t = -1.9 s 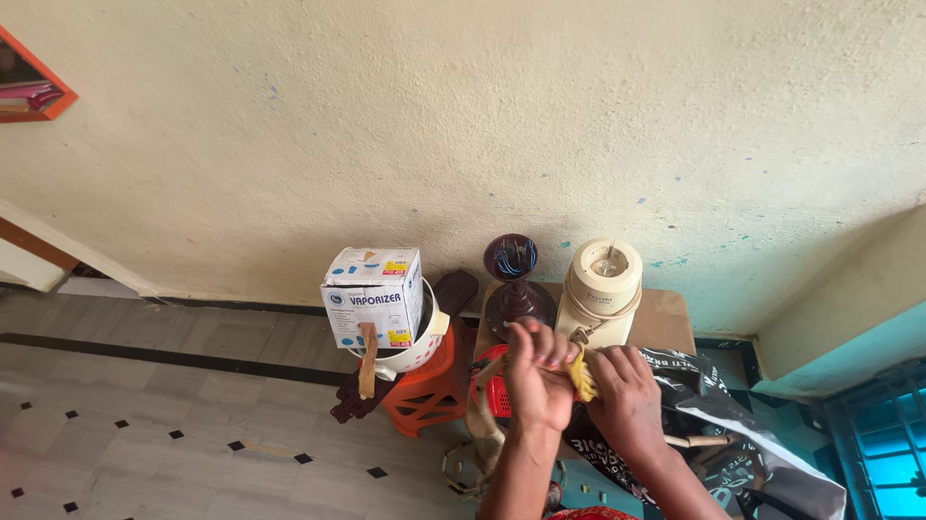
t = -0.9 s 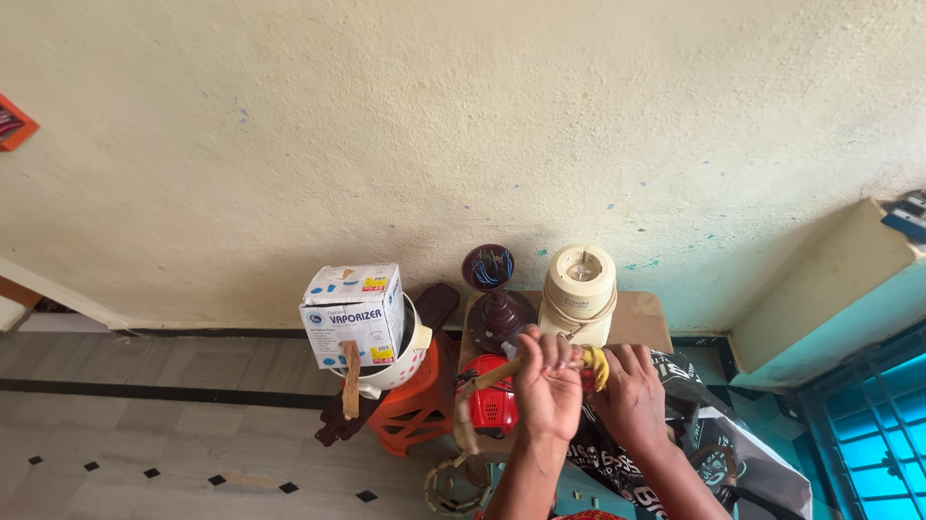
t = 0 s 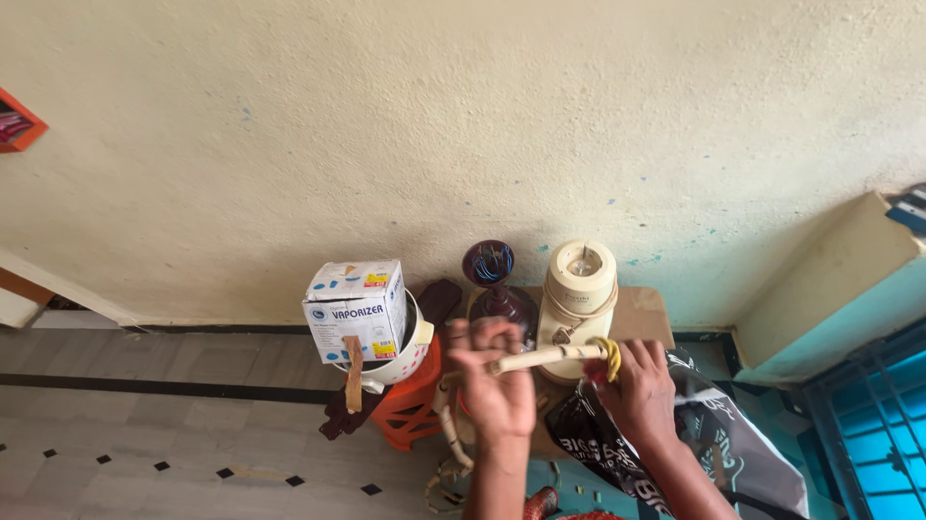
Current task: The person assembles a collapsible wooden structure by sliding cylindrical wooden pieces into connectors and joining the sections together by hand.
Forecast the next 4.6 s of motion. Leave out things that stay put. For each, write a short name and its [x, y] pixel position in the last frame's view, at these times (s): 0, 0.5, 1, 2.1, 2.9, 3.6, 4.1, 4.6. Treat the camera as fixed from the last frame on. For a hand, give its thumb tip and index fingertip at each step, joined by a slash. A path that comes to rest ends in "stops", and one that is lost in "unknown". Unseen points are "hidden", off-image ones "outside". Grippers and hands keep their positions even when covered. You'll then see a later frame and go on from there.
cream segmented cord with white plug: [514, 361] [489, 384] [496, 354] [498, 364] [479, 369] [480, 362] [496, 354] [508, 353]
red and yellow cloth: [603, 364] [592, 374] [606, 370] [594, 362] [577, 359] [571, 366] [584, 358] [589, 366]
left hand: [456, 356]/[467, 326] [506, 344]/[526, 333] [440, 356]/[462, 319] [532, 341]/[539, 320] [531, 336]/[531, 314] [508, 338]/[502, 316] [457, 339]/[459, 314] [457, 342]/[456, 320]
right hand: [597, 378]/[599, 361] [586, 385]/[599, 349] [598, 383]/[610, 358] [595, 374]/[601, 342] [581, 372]/[582, 339] [570, 378]/[575, 345] [588, 376]/[591, 335] [583, 372]/[592, 353]

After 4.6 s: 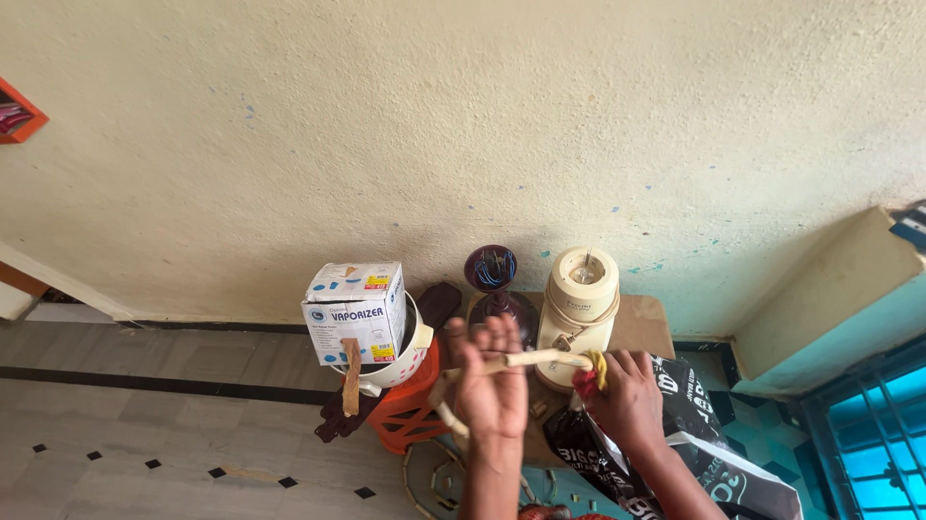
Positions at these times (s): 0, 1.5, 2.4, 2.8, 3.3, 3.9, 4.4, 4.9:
cream segmented cord with white plug: [509, 361] [491, 361] [513, 351] [517, 355] [578, 363] [560, 359] [552, 353] [521, 374]
red and yellow cloth: [590, 376] [604, 387] [624, 397] [616, 397] [629, 395] [620, 394] [588, 386] [546, 396]
left hand: [459, 349]/[459, 327] [521, 338]/[534, 334] [555, 350]/[553, 344] [583, 361]/[578, 354] [574, 364]/[571, 360] [563, 355]/[569, 352] [547, 352]/[563, 375] [528, 369]/[533, 368]
right hand: [584, 381]/[594, 363] [597, 374]/[592, 363] [638, 362]/[628, 352] [613, 380]/[613, 358] [631, 373]/[634, 351] [651, 355]/[628, 349] [655, 353]/[593, 339] [546, 367]/[544, 355]

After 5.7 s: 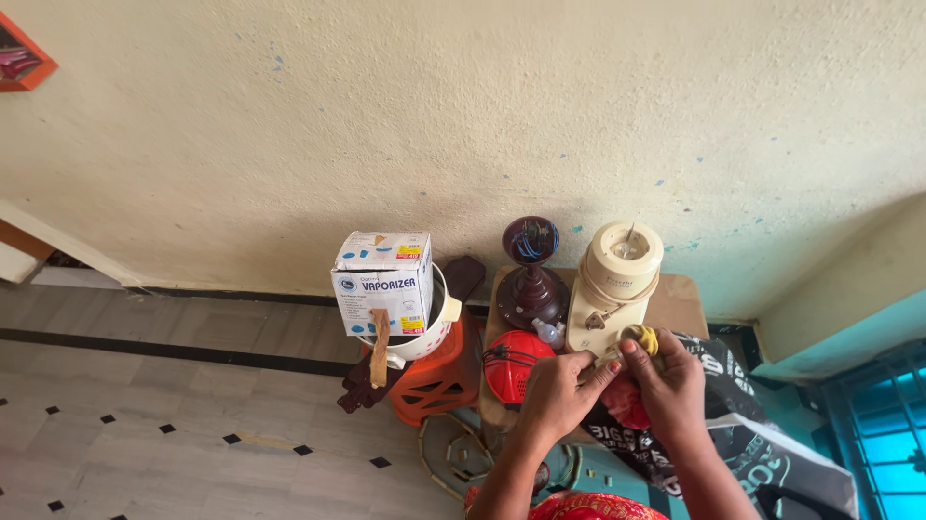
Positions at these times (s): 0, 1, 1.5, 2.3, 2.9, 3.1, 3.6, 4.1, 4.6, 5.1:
cream segmented cord with white plug: [602, 364] [642, 343] [631, 382] [628, 385] [638, 385] [638, 401] [644, 405] [643, 404] [638, 389] [648, 405]
red and yellow cloth: [625, 383] [661, 375] [655, 382] [647, 385] [655, 380] [655, 335] [657, 369] [660, 406] [658, 393] [657, 377]
left hand: [619, 363]/[595, 377] [635, 324]/[651, 345] [627, 324]/[639, 323] [607, 316]/[629, 309] [617, 320]/[631, 311] [616, 318]/[624, 308] [614, 320]/[625, 323] [618, 318]/[629, 312] [614, 320]/[622, 305] [620, 323]/[623, 312]
right hand: [626, 344]/[623, 341] [667, 339]/[675, 334] [654, 340]/[659, 321] [644, 332]/[648, 318] [651, 329]/[655, 322] [637, 355]/[644, 343] [644, 345]/[650, 336] [648, 351]/[653, 338] [652, 350]/[654, 335] [649, 357]/[652, 341]

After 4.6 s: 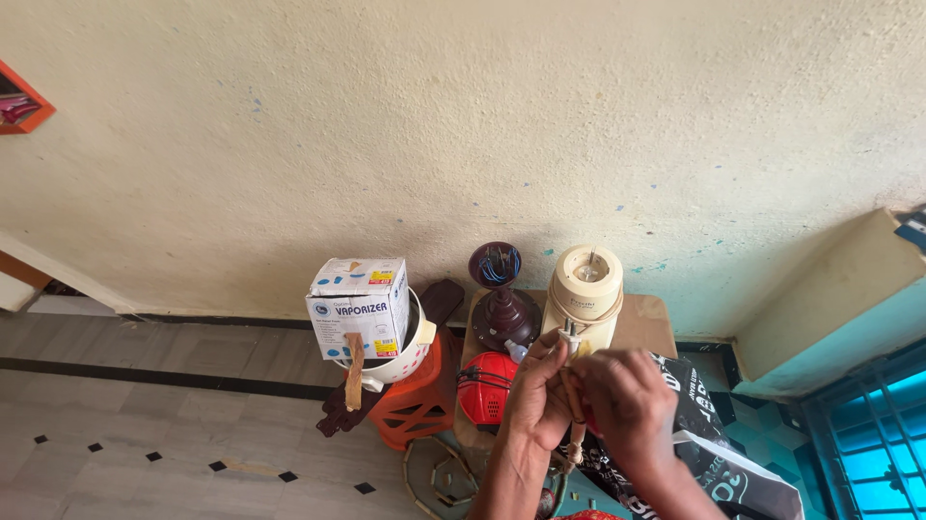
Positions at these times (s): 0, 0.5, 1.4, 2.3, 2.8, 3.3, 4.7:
cream segmented cord with white plug: [576, 412] [586, 427] [592, 435] [578, 409] [575, 413] [586, 411] [583, 419]
red and yellow cloth: [589, 415] [589, 399] [590, 374] [592, 409] [588, 447] [604, 424] [606, 427]
left hand: [558, 345]/[568, 331] [567, 349]/[572, 338] [572, 348]/[580, 339] [571, 356]/[566, 338] [570, 357]/[563, 338] [579, 367]/[569, 351] [579, 375]/[585, 355]
right hand: [586, 373]/[585, 360] [583, 380]/[583, 364] [592, 385]/[592, 373] [601, 378]/[597, 370] [592, 392]/[588, 379] [605, 362]/[604, 355] [615, 377]/[610, 370]

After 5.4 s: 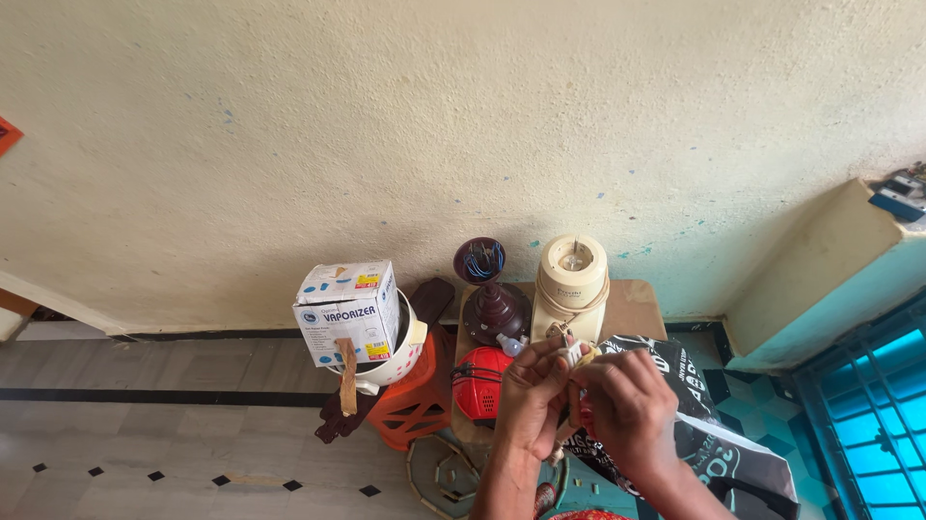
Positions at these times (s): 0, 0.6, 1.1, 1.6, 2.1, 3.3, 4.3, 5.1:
cream segmented cord with white plug: [573, 404] [573, 407] [577, 405] [581, 405] [568, 404] [580, 406] [585, 422] [568, 401]
red and yellow cloth: [586, 404] [584, 400] [595, 403] [589, 415] [590, 399] [591, 427] [597, 436] [595, 377]
left hand: [566, 363]/[567, 340] [573, 363]/[571, 341] [565, 366]/[569, 341] [561, 358]/[562, 342] [552, 355]/[560, 338] [566, 351]/[557, 339] [582, 359]/[571, 345] [514, 340]/[526, 356]
right hand: [590, 377]/[585, 370] [589, 367]/[585, 357] [609, 368]/[597, 359] [590, 374]/[583, 365] [601, 373]/[588, 361] [593, 369]/[595, 361] [597, 374]/[596, 366] [569, 380]/[552, 394]

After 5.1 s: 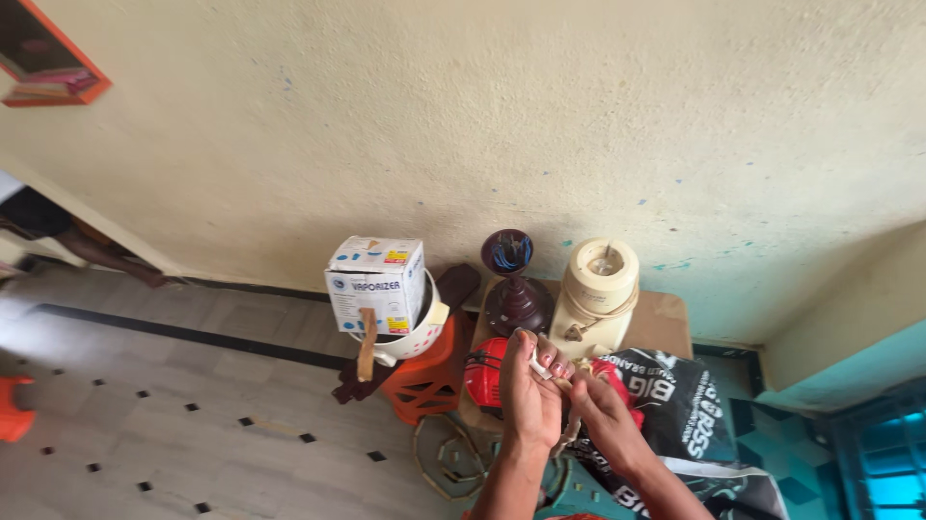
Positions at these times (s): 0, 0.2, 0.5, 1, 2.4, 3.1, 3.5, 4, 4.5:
cream segmented cord with white plug: [570, 404] [573, 387] [593, 400] [556, 392] [451, 427] [474, 402] [488, 429] [488, 397] [429, 349]
left hand: [521, 335]/[532, 353] [514, 337]/[529, 358] [562, 347]/[597, 342] [539, 360]/[538, 361] [450, 383]/[462, 371] [414, 366]/[405, 341] [483, 426]/[482, 404] [424, 418]/[449, 439] [303, 439]/[344, 401]
right hand: [577, 384]/[559, 395] [583, 393]/[568, 397] [583, 386]/[570, 386] [553, 374]/[548, 378] [464, 415]/[466, 408] [500, 424]/[501, 420] [493, 439]/[500, 413] [510, 413]/[515, 394] [479, 430]/[479, 422]

